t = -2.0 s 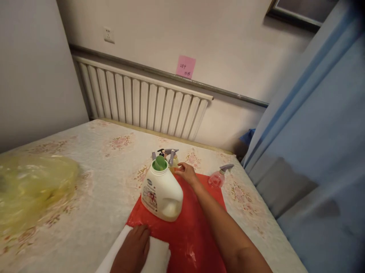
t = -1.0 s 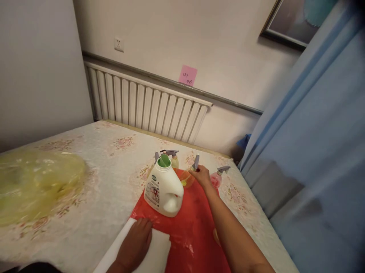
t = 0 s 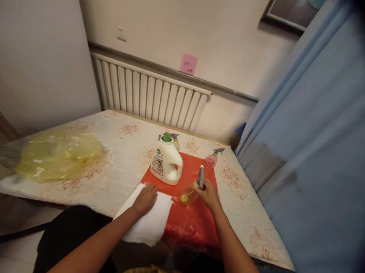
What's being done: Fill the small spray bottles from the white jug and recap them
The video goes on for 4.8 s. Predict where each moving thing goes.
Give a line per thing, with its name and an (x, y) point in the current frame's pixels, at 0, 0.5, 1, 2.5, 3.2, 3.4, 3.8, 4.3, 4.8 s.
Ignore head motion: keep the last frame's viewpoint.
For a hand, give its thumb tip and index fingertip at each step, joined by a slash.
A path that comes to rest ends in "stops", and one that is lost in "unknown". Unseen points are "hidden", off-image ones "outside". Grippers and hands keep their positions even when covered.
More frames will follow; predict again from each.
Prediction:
small clear yellow spray bottle: (189, 195) (185, 195) (183, 194) (183, 205) stops
grey and yellow trigger spray head with tube: (201, 177) (196, 179) (192, 177) (191, 188) (190, 190) (192, 186) (192, 185) (194, 186) (222, 163)
left hand: (156, 193)/(158, 194) (153, 200)/(157, 192) (154, 200)/(157, 192) (189, 214)/(185, 194) (189, 216)/(186, 195) (188, 217)/(185, 195) stops
right hand: (194, 186)/(195, 184) (191, 187)/(192, 187) (187, 186)/(189, 186) (187, 196)/(187, 195) (186, 199)/(188, 192) (189, 196)/(190, 189) (191, 195)/(191, 188) (193, 194)/(194, 184) (220, 174)/(225, 169)

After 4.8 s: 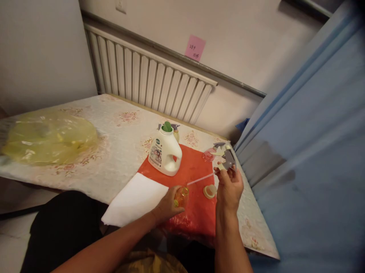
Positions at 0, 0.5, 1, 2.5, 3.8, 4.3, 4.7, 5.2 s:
small clear yellow spray bottle: (181, 197) (180, 198) (180, 196) (174, 194) (133, 150) stops
grey and yellow trigger spray head with tube: (224, 158) (196, 164) hidden (185, 173) stops
left hand: (182, 210)/(182, 187) (180, 211)/(181, 188) (181, 211)/(181, 187) (176, 208)/(177, 185) (137, 157)/(134, 148) stops
right hand: (221, 168)/(226, 163) (200, 159)/(199, 159) unknown

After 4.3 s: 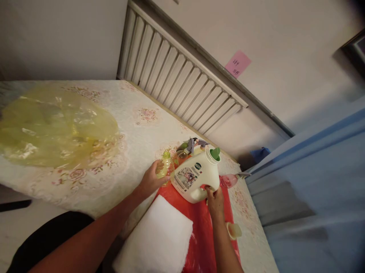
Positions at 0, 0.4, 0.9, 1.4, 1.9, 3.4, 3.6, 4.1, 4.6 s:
white detergent jug with green spout: (197, 176) (197, 176) (197, 176) (197, 175) (197, 176) (197, 176) (195, 175) (193, 168) (213, 178)
small clear yellow spray bottle: (164, 166) (165, 166) (164, 166) (165, 166) (165, 166) (165, 167) (162, 164) (157, 159) (170, 169)
left hand: (169, 176)/(163, 161) (169, 176)/(163, 161) (169, 176)/(164, 161) (170, 176)/(164, 161) (169, 177)/(164, 162) (169, 176)/(164, 161) (167, 174)/(161, 159) (161, 166)/(152, 153) (172, 179)/(169, 162)
right hand: (208, 187)/(208, 186) (208, 187)/(208, 186) (208, 187)/(208, 186) (208, 187)/(208, 187) (215, 193)/(216, 190) (206, 184)/(206, 186) (205, 181)/(206, 185) (203, 171)/(205, 174) (227, 177)/(231, 183)

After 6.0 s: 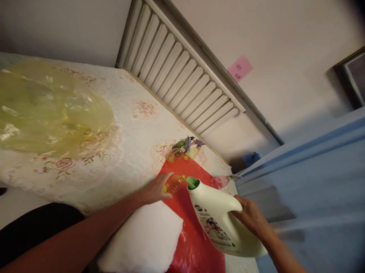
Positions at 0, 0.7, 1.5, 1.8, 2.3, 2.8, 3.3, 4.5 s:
right hand: (233, 210)/(233, 211) (234, 206)/(232, 206) (235, 203)/(233, 205) (234, 202)/(233, 204) (235, 204)/(233, 204) (234, 202)/(233, 204) stops

